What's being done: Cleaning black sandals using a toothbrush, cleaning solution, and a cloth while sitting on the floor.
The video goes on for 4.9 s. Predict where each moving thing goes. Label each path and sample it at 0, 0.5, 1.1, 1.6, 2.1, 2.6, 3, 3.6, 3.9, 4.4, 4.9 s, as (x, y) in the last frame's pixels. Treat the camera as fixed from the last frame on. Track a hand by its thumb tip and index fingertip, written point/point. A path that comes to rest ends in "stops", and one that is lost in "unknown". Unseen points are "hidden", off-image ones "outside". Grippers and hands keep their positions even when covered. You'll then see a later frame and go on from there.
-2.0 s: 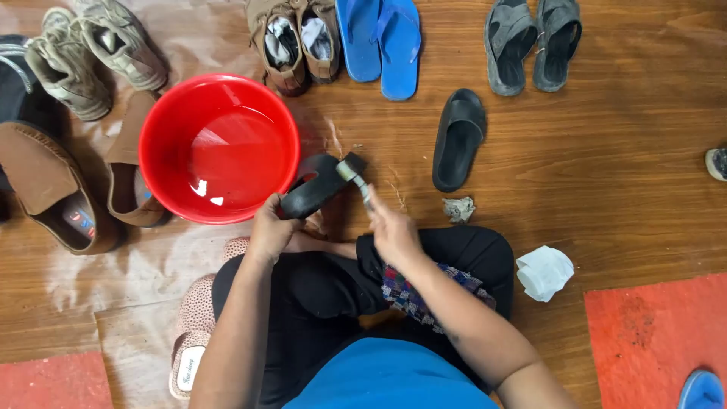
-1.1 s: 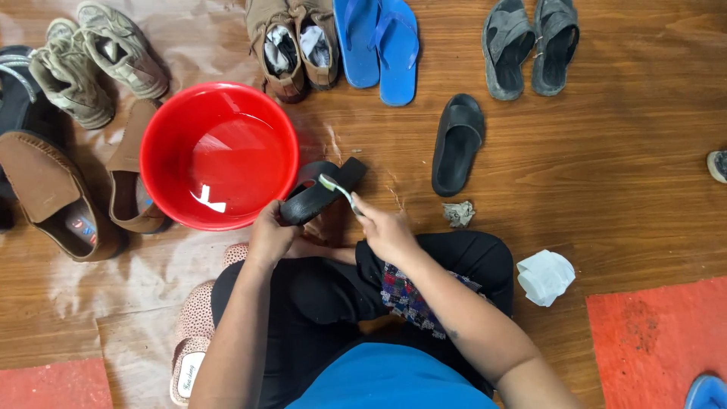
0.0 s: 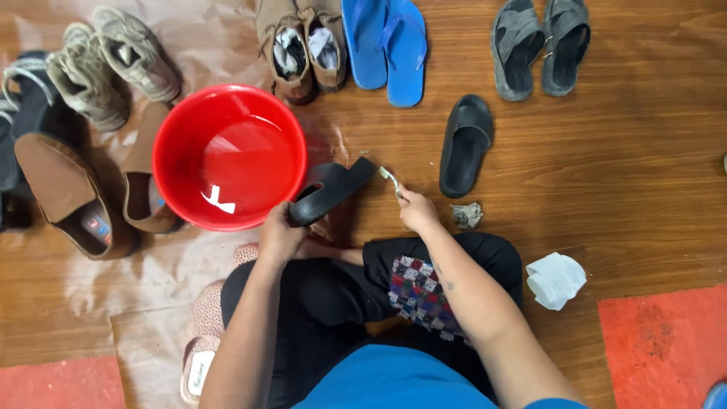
white and green toothbrush: (394, 183) (385, 172) (369, 181) (385, 174) (388, 170) (380, 160) (384, 169) (372, 179) (373, 175) (372, 174) (425, 151)
left hand: (310, 231)/(301, 213) (320, 227)/(310, 198) (319, 217)/(307, 201) (318, 220)/(308, 205) (316, 221)/(305, 208) (315, 218)/(304, 206) (316, 225)/(305, 209) (309, 230)/(302, 208) (309, 229)/(301, 208) (308, 229)/(301, 208) (305, 237)/(298, 208)
right hand: (399, 206)/(397, 186) (390, 197)/(390, 180) (381, 209)/(372, 183) (391, 204)/(385, 180) (395, 194)/(390, 173) (387, 189)/(382, 162) (393, 198)/(384, 175) (383, 205)/(374, 180) (385, 202)/(378, 177) (387, 202)/(379, 176) (422, 177)/(427, 160)

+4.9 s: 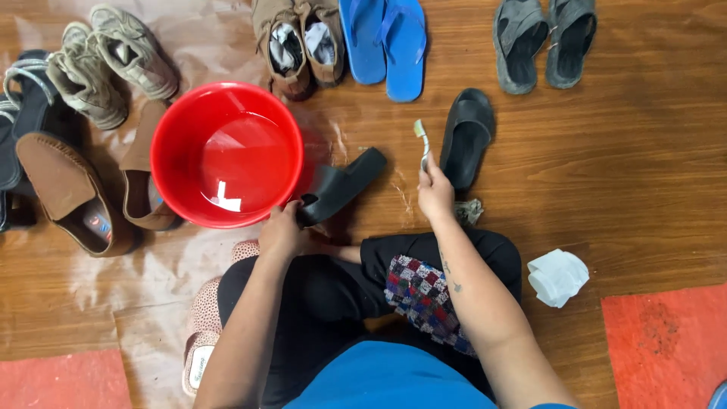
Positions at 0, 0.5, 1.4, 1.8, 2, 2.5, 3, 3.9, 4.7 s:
black slide sandal: (340, 187) (333, 189) (324, 187) (328, 187) (367, 155) (340, 175) (328, 180) stops
white and green toothbrush: (425, 145) (424, 139) (458, 160) (446, 163) (452, 166) (365, 199) (359, 189) (376, 186) (347, 209)
left hand: (304, 233)/(297, 204) (285, 216)/(282, 237) (379, 181)/(364, 163) (367, 177)/(344, 155) (367, 176)/(355, 148) (353, 203)/(333, 187) (343, 208)/(323, 187) (341, 214)/(322, 186) (345, 199)/(320, 183)
right hand: (421, 172)/(427, 154) (418, 167)/(422, 160) (439, 179)/(436, 177) (431, 185)/(430, 179) (445, 186)/(440, 180) (388, 221)/(380, 202) (377, 215)/(372, 199) (387, 211)/(383, 202) (366, 228)/(361, 209)

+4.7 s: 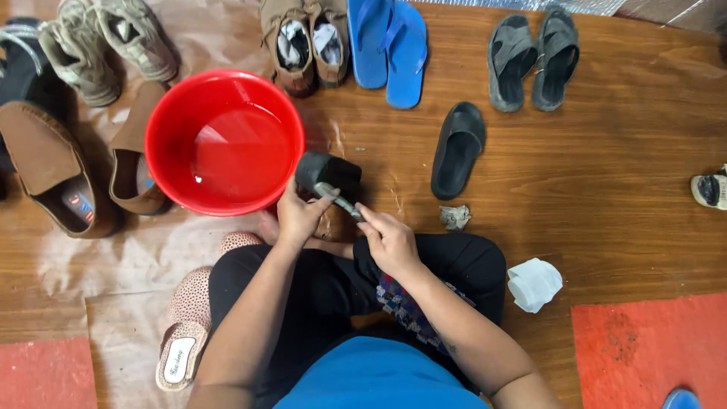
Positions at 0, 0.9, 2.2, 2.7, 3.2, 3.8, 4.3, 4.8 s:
black slide sandal: (327, 177) (337, 175) (343, 192) (340, 189) (357, 207) (357, 207) (337, 188) (338, 186)
white and green toothbrush: (343, 203) (356, 188) (382, 176) (376, 188) (385, 199) (384, 231) (350, 196) (356, 187)
left hand: (340, 195)/(315, 178) (337, 208)/(323, 180) (318, 231)/(329, 200) (322, 226)/(326, 199) (341, 239)/(353, 222) (339, 242)/(353, 220) (341, 217)/(320, 196) (345, 216)/(323, 196)
right hand: (360, 224)/(357, 205) (367, 214)/(364, 201) (393, 202)/(391, 191) (387, 213)/(382, 200) (404, 220)/(397, 207) (412, 249)/(399, 241) (370, 221)/(362, 204) (372, 217)/(365, 200)

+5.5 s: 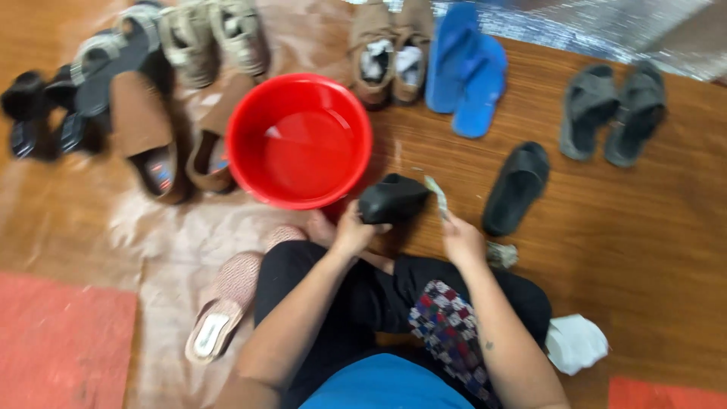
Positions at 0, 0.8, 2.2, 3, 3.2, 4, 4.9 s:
white and green toothbrush: (440, 198) (445, 210) (429, 201) (575, 254) (571, 280) (543, 280) (543, 280)
checkered knitted cloth: (448, 334) (448, 334) (448, 334) (448, 334) (448, 334) (470, 342) (430, 277)
left hand: (392, 226)/(372, 203) (390, 240)/(376, 216) (375, 250)/(380, 219) (377, 198)/(377, 200) (333, 202)/(328, 186) (337, 300)/(318, 259) (413, 277)/(414, 284)
right hand: (447, 225)/(445, 215) (453, 238)/(449, 224) (438, 227)/(437, 207) (563, 282)/(578, 271) (561, 305)/(584, 290) (431, 316)/(417, 301) (424, 253)/(420, 266)

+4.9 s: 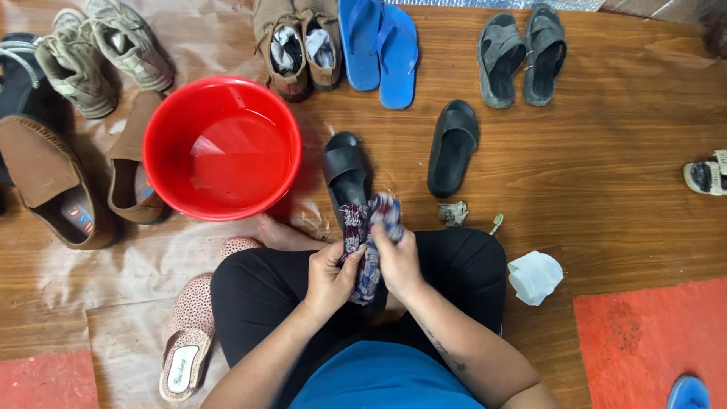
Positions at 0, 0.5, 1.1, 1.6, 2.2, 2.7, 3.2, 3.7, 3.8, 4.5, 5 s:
checkered knitted cloth: (370, 241) (353, 202) (352, 189) (356, 226) (360, 198) (358, 220) (441, 195) (378, 170) (359, 160) (347, 197) (350, 184)
left hand: (363, 248)/(365, 254) (330, 233)/(338, 210) (342, 255)/(349, 222) (344, 241)/(344, 239) (342, 234)/(336, 201) (347, 240)/(339, 206) (357, 241)/(362, 221) (356, 236)/(354, 205) (353, 235)/(354, 205) (349, 229)/(352, 213) (351, 225)/(332, 198)
right hand: (367, 222)/(367, 236) (344, 182)/(352, 172) (334, 189)/(335, 190) (358, 225)/(354, 226) (350, 187)/(348, 181) (368, 228)/(361, 220) (427, 188)/(426, 181) (378, 160)/(393, 143) (365, 148)/(377, 124) (359, 207)/(351, 197) (349, 181)/(343, 175)

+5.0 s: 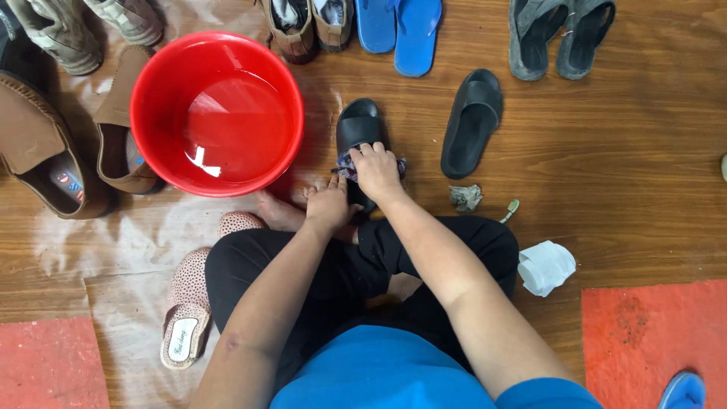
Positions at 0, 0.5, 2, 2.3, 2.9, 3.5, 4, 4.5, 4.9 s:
black slide sandal: (360, 151) (363, 148) (359, 146) (363, 149) (368, 146) (375, 123) (359, 146) (349, 143) (352, 131)
checkered knitted cloth: (361, 167) (365, 165) (389, 175) (395, 207) (480, 220) (443, 210) (433, 212) (386, 209) (372, 202)
left hand: (360, 208)/(340, 177) (359, 207)/(344, 179) (345, 194)/(354, 174) (347, 196)/(354, 170) (372, 134)/(381, 149) (379, 116)/(364, 114) (362, 163)/(360, 139) (341, 179)/(350, 139) (349, 181)/(345, 138)
right hand: (360, 161)/(354, 153) (356, 170)/(344, 159) (357, 171)/(362, 170) (371, 217)/(371, 213) (443, 185)/(435, 180) (469, 173)/(446, 171) (441, 190)/(441, 179) (380, 182)/(393, 174) (367, 190)/(367, 175)

